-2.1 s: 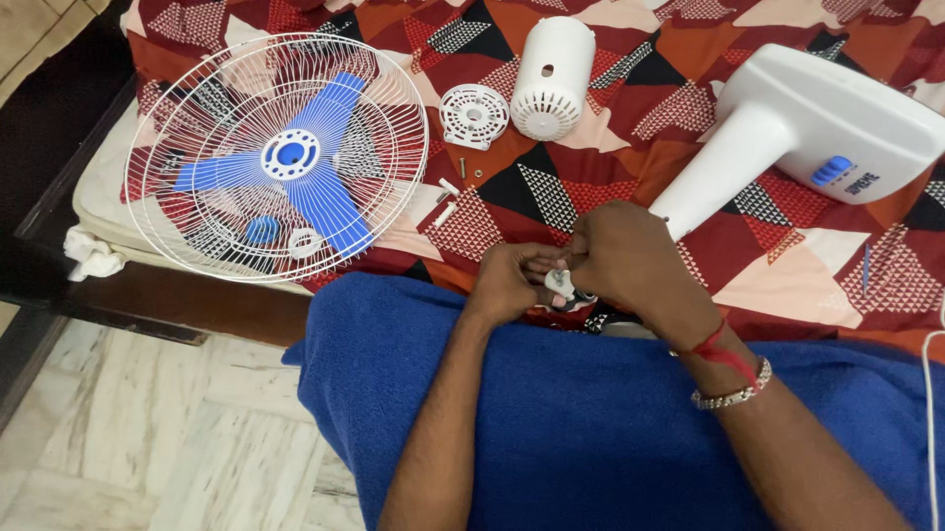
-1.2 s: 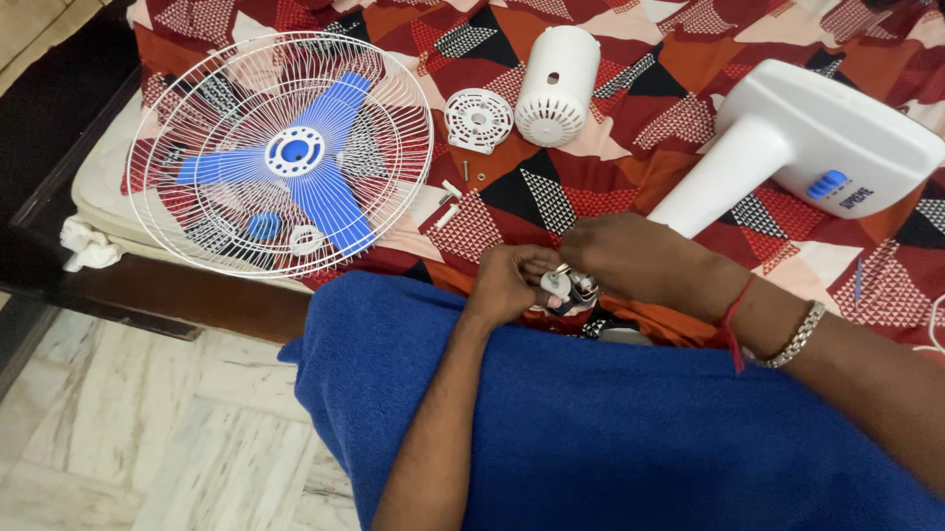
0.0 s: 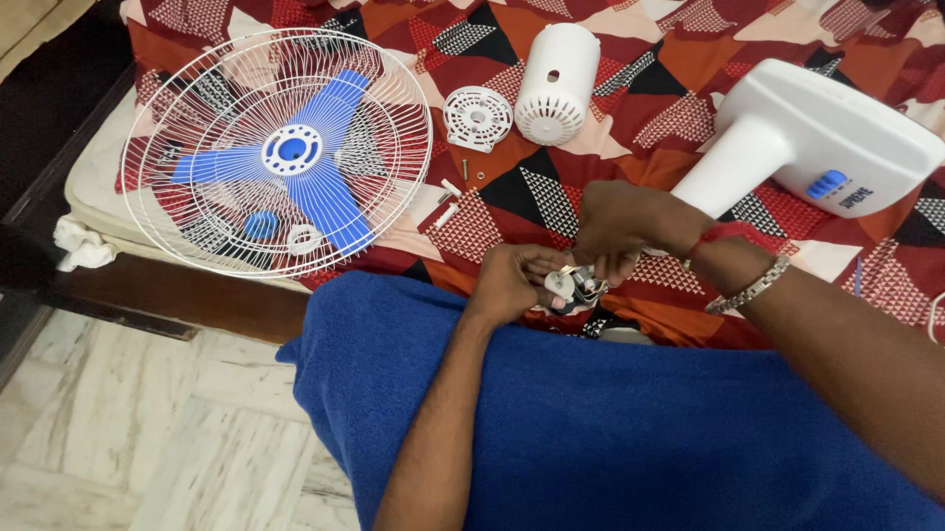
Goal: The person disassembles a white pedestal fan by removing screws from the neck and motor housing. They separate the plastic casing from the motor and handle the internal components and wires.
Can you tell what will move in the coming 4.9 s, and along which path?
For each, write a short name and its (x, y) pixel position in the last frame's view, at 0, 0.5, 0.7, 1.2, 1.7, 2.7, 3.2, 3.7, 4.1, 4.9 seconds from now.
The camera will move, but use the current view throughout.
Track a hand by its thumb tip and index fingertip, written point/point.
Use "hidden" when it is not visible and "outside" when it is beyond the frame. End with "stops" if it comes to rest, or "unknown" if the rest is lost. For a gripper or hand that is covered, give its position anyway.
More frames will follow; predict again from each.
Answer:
right hand: (574, 263)/(595, 271) (573, 273)/(588, 277) (576, 270)/(593, 267) (557, 284)/(583, 265) (580, 265)/(593, 276) (562, 281)/(585, 261) (567, 279)/(574, 264) (584, 268)/(598, 260) (549, 270)/(583, 263) (545, 288)/(569, 266)

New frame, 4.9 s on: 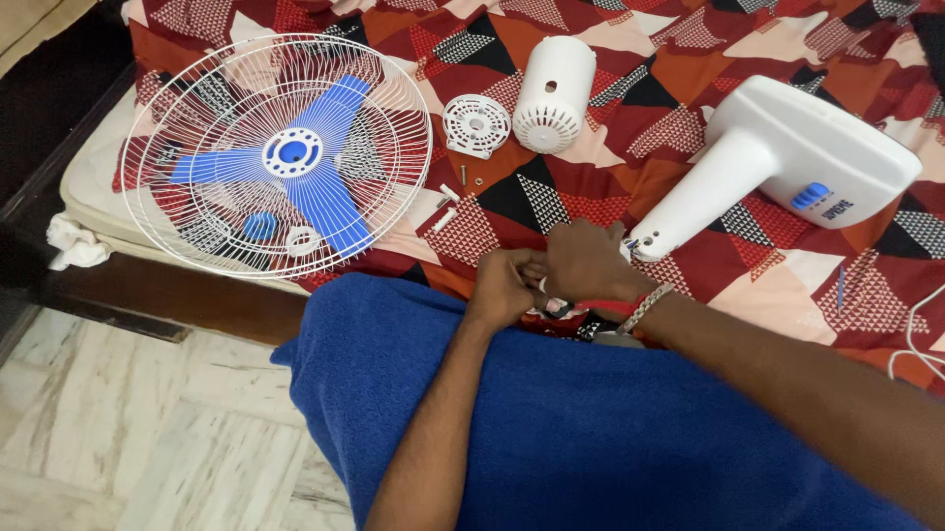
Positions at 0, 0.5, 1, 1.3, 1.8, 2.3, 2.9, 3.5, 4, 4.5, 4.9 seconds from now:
left hand: (556, 306)/(553, 265) (553, 302)/(554, 267) (560, 284)/(559, 256) (551, 280)/(558, 260) (554, 280)/(555, 261) (557, 294)/(559, 253) stops
right hand: (543, 292)/(566, 270) (552, 298)/(548, 270) (556, 271)/(556, 249) (548, 278)/(562, 257) (569, 257)/(578, 246) (578, 261)/(578, 250) (578, 264)/(573, 248) (576, 264)/(579, 251) (583, 267)/(572, 256) (581, 271)/(569, 250) (564, 269)/(575, 248)

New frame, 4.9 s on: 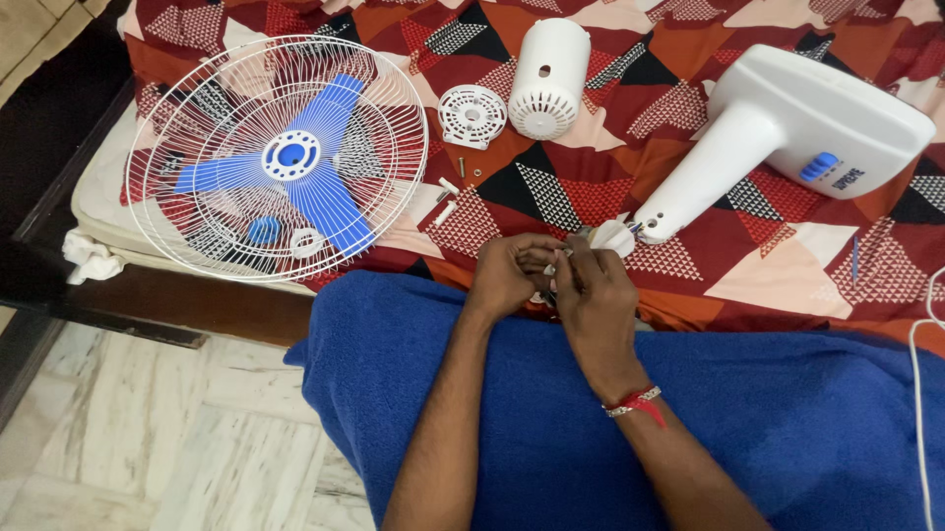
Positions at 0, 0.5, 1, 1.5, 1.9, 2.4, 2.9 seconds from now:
left hand: (553, 279)/(561, 244) (558, 282)/(559, 244) (560, 282)/(557, 245) (557, 281)/(561, 247) (560, 282)/(564, 249) (561, 265)/(559, 220) (551, 263)/(566, 230)
right hand: (560, 257)/(571, 235) (564, 254)/(566, 234) (573, 259)/(565, 235) (566, 256)/(578, 233) (580, 268)/(563, 238) (568, 262)/(569, 228) (560, 256)/(581, 240)

